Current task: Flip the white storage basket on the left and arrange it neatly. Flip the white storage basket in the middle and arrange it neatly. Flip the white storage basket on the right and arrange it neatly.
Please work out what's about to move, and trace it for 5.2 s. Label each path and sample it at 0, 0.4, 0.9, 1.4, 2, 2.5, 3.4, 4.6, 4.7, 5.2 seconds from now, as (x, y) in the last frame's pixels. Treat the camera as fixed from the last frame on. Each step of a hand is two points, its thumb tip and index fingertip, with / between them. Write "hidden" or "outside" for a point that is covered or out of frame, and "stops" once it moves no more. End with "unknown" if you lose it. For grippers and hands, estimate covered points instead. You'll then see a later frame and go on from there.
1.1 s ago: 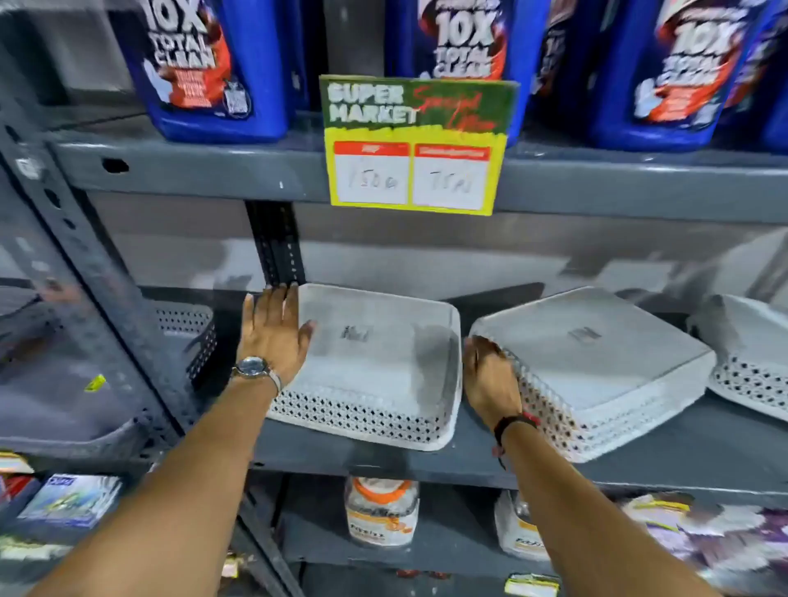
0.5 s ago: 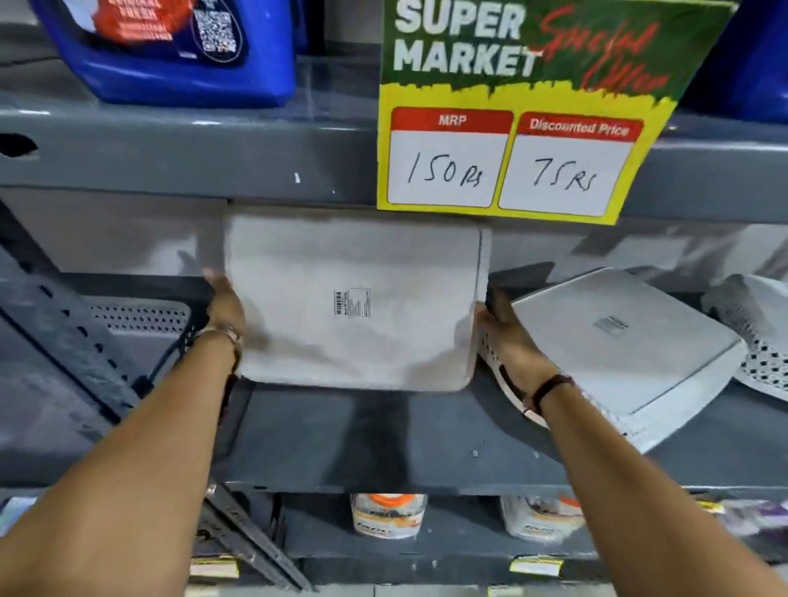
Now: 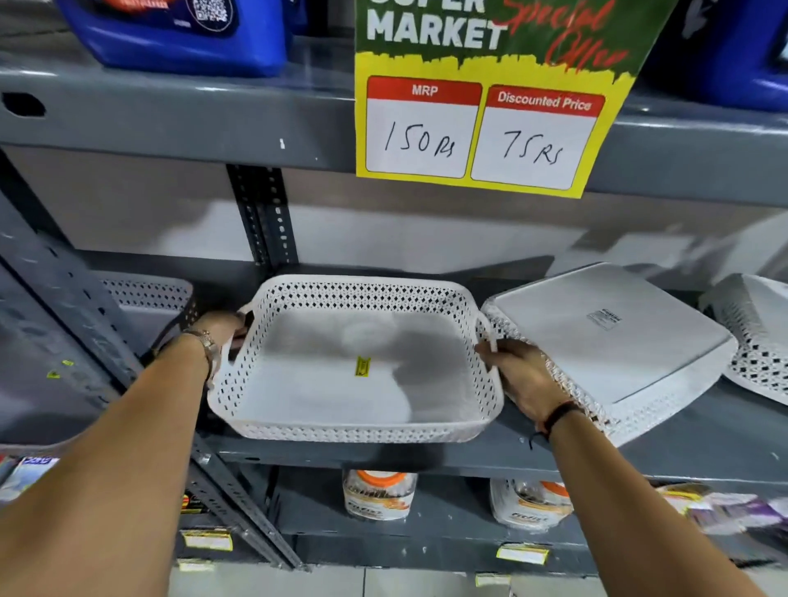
white perforated storage basket: (609, 345) (609, 345) (598, 353) (595, 320) (587, 367) (576, 377) (511, 371) (511, 371) (511, 371) (554, 373)
white perforated storage basket: (755, 332) (755, 332) (755, 332) (755, 332) (755, 332) (755, 332) outside outside outside outside
left hand: (245, 316)/(262, 324) (277, 291)/(248, 296) (518, 291)/(497, 289) (508, 274)/(485, 291) (524, 300)/(509, 319) (534, 304)/(501, 314) (765, 292)/(742, 309) (778, 329)/(739, 330) (779, 312)/(741, 309) (535, 343)/(498, 315)
right hand: (473, 356)/(472, 350) (493, 331)/(503, 324) (701, 289)/(688, 292) (735, 256)/(698, 280) (741, 370)/(723, 363) (749, 361)/(732, 348) outside outside outside (742, 357)/(749, 334)

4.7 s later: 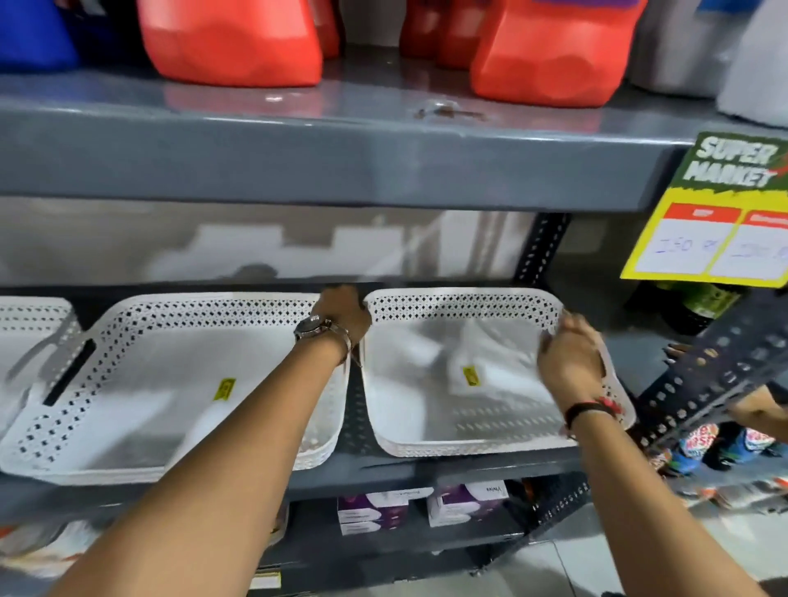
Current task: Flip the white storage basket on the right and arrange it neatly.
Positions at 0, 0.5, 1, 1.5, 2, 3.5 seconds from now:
white perforated storage basket: (197, 385) (259, 381) (267, 381) (268, 379) (272, 360) (266, 387)
left hand: (361, 299)/(348, 299) (73, 358)/(46, 329) (60, 369)/(63, 346) (69, 360)/(81, 317) (88, 340)/(101, 296) (52, 388)/(69, 332)
right hand: (545, 334)/(564, 320) (333, 349)/(363, 323) (348, 359)/(357, 329) (358, 355)/(356, 317) (361, 336)/(354, 298) (363, 368)/(355, 327)

